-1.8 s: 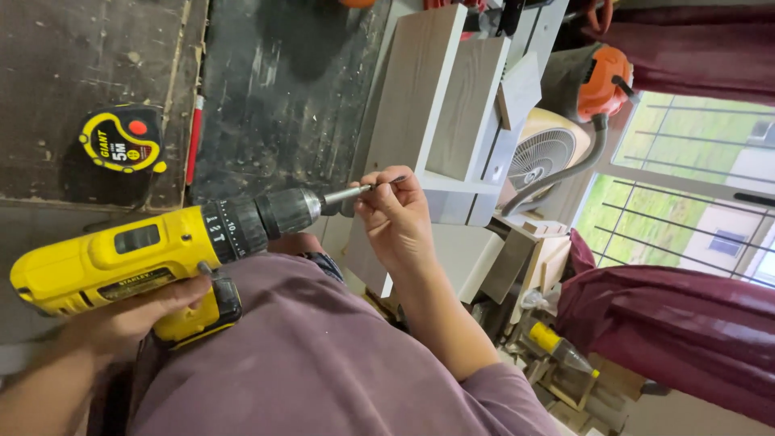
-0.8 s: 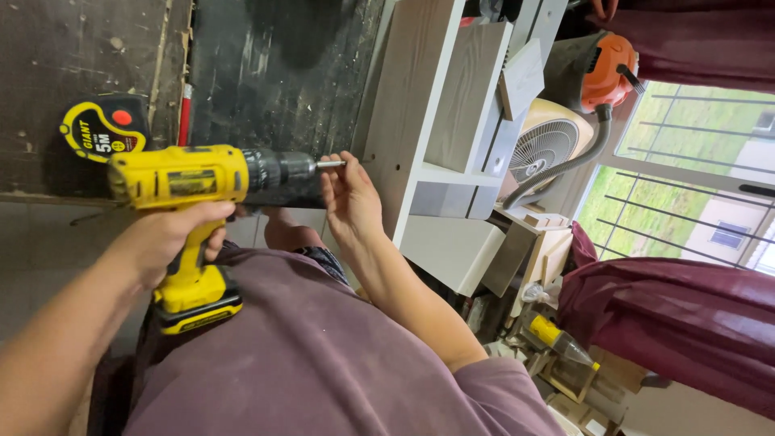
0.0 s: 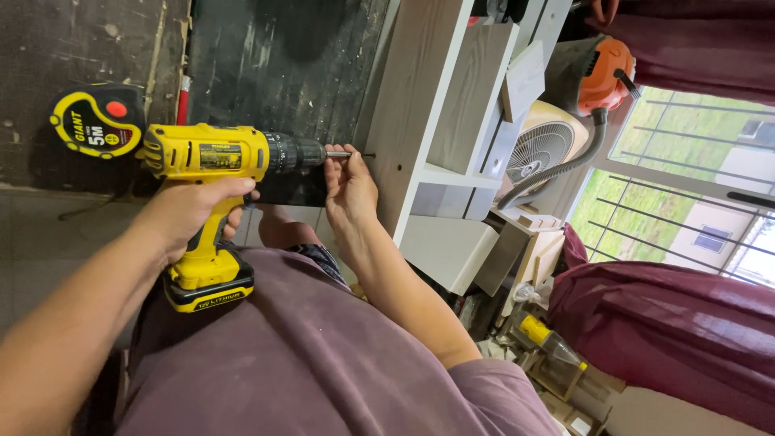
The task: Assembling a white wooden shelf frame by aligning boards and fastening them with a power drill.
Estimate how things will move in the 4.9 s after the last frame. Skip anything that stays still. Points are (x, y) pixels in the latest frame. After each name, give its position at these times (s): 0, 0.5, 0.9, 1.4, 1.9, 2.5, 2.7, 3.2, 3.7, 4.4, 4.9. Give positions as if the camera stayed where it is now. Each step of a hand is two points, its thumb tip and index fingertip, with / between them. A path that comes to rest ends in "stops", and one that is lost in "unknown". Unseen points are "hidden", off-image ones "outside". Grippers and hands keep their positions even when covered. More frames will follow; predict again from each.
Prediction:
yellow cordless drill: (216, 179) (216, 180) (220, 176) (225, 169) (226, 167) (225, 168) (223, 165) (222, 159) (231, 161) (219, 167) (227, 167)
white wooden divider assembly: (444, 136) (444, 136) (444, 136) (444, 136) (438, 136) (434, 142) (430, 139) (423, 153) (421, 153) (436, 150) (438, 150)
left hand: (251, 182)/(258, 197) (250, 182)/(256, 199) (257, 182)/(256, 185) (261, 174)/(261, 183) (257, 184)/(265, 196) (258, 189)/(254, 199) (253, 189)/(251, 199) (245, 181)/(244, 192) (253, 183)/(251, 193) (242, 186)/(241, 197) (247, 186)/(249, 196)
right hand: (358, 154)/(345, 148) (357, 156)/(346, 149) (359, 155)/(348, 149) (359, 169)/(337, 165) (426, 184)/(433, 179) (428, 189)/(424, 183) (425, 189)/(421, 183) (408, 181)/(409, 185) (408, 181)/(408, 186) (419, 174)/(421, 179) (420, 173)/(421, 180)

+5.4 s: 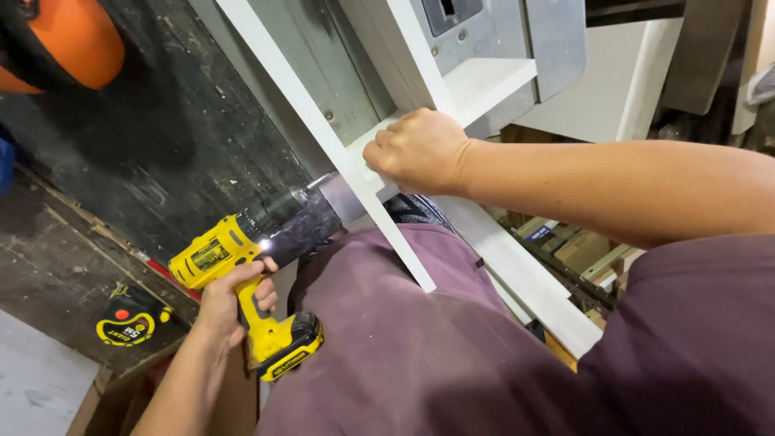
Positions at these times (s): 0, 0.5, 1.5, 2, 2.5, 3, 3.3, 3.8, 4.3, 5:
yellow cordless drill: (230, 266) (197, 318) (214, 218) (207, 218) (204, 226) stops
white wooden divider assembly: (381, 111) (391, 100) (403, 129) (403, 129) (393, 131) (395, 129) (385, 124) (394, 122) (381, 136) (373, 138)
left hand: (259, 265)/(270, 265) (238, 309)/(245, 291) (205, 232)/(202, 195) (212, 254)/(192, 210) (423, 225)/(370, 219) (397, 231)/(375, 229) (370, 233)/(365, 228) (395, 236)/(391, 231) (387, 243)/(390, 235) (381, 204)/(338, 207)
right hand: (382, 152)/(390, 160) (391, 150)/(389, 152) (428, 227)/(435, 209) (503, 110)/(549, 56) (490, 79)/(498, 49) (491, 75)/(494, 54) (510, 88)/(499, 53) (508, 90)/(506, 59) (491, 103)/(489, 82) (485, 98)/(483, 82)

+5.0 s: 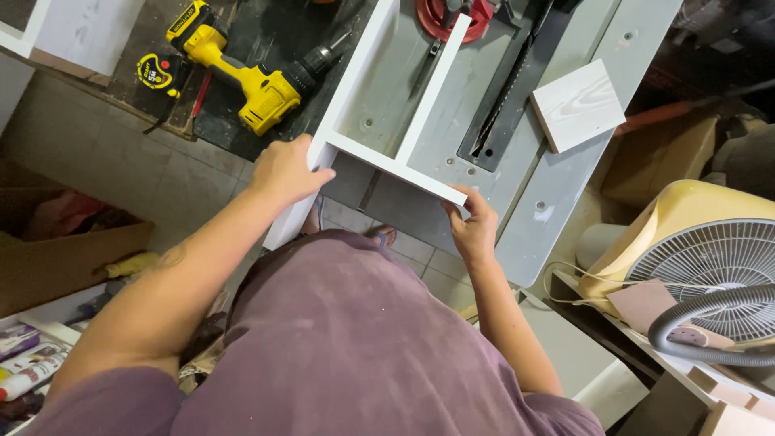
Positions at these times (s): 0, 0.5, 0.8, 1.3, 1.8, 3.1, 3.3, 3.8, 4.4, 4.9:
white wooden divider assembly: (367, 143) (362, 153) (308, 174) (72, 208) outside outside outside outside outside outside
left hand: (328, 174)/(308, 153) (313, 161)/(303, 151) (243, 183)/(238, 166) outside outside outside outside outside outside outside
right hand: (443, 202)/(449, 189) (436, 217)/(442, 209) (385, 262)/(391, 220) (150, 297)/(159, 234) outside outside outside outside outside outside

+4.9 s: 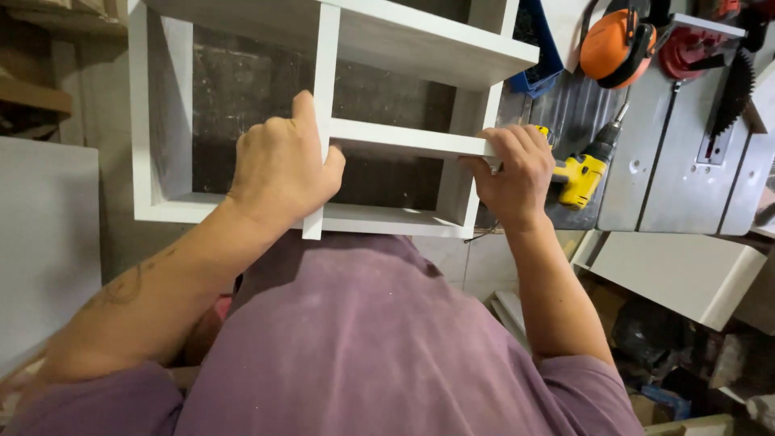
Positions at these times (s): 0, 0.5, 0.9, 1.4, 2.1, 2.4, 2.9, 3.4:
white wooden divider assembly: (349, 75) (348, 66) (347, 63) (347, 63) (342, 55) (342, 57) (347, 58) (349, 36)
left hand: (327, 151)/(305, 121) (312, 136)/(301, 100) (312, 135)/(298, 105) (313, 133)/(296, 108) (305, 128)/(297, 115) (311, 134)/(294, 104) (304, 94)/(335, 138) (295, 87)/(332, 120)
right hand: (458, 149)/(478, 141) (460, 143)/(487, 132) (346, 196)/(328, 177) (490, 94)/(488, 26) (479, 76)/(491, 22) (475, 67)/(493, 10) (483, 67)/(492, 28) (475, 50)/(493, 57)

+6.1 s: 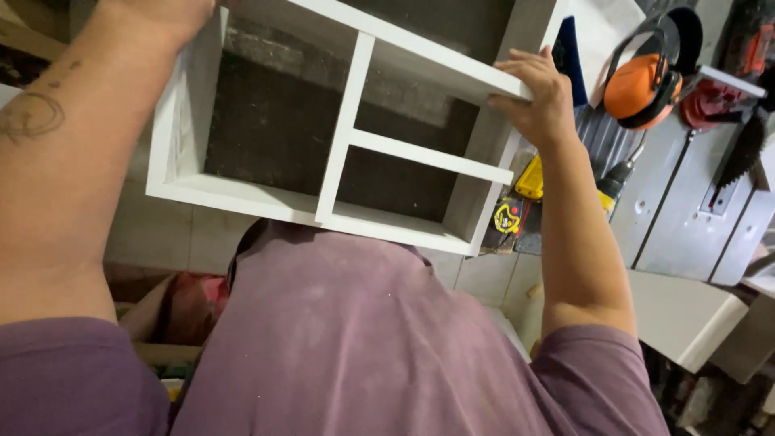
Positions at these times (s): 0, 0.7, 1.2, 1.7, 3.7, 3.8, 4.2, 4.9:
right hand: (487, 100)/(497, 70) (475, 100)/(496, 76) (463, 154)/(483, 127) (448, 171)/(464, 163) (499, 108)/(546, 71) (479, 123)/(508, 99) (347, 231)/(337, 195) (360, 233)/(371, 208)

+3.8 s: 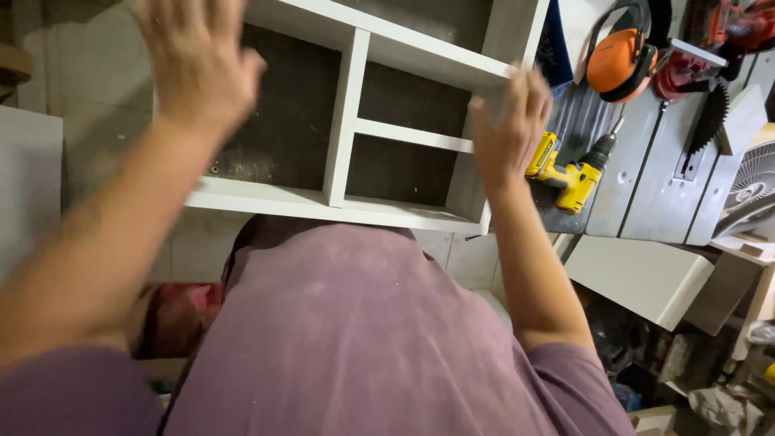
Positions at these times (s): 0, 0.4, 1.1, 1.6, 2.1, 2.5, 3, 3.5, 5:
right hand: (474, 101)/(505, 73) (347, 219)/(337, 182) (361, 220)/(371, 193) (363, 220)/(376, 196) (362, 218)/(375, 200) (354, 225)/(360, 204) (356, 216)/(357, 210) (354, 208)/(356, 205) (340, 209)/(356, 188)

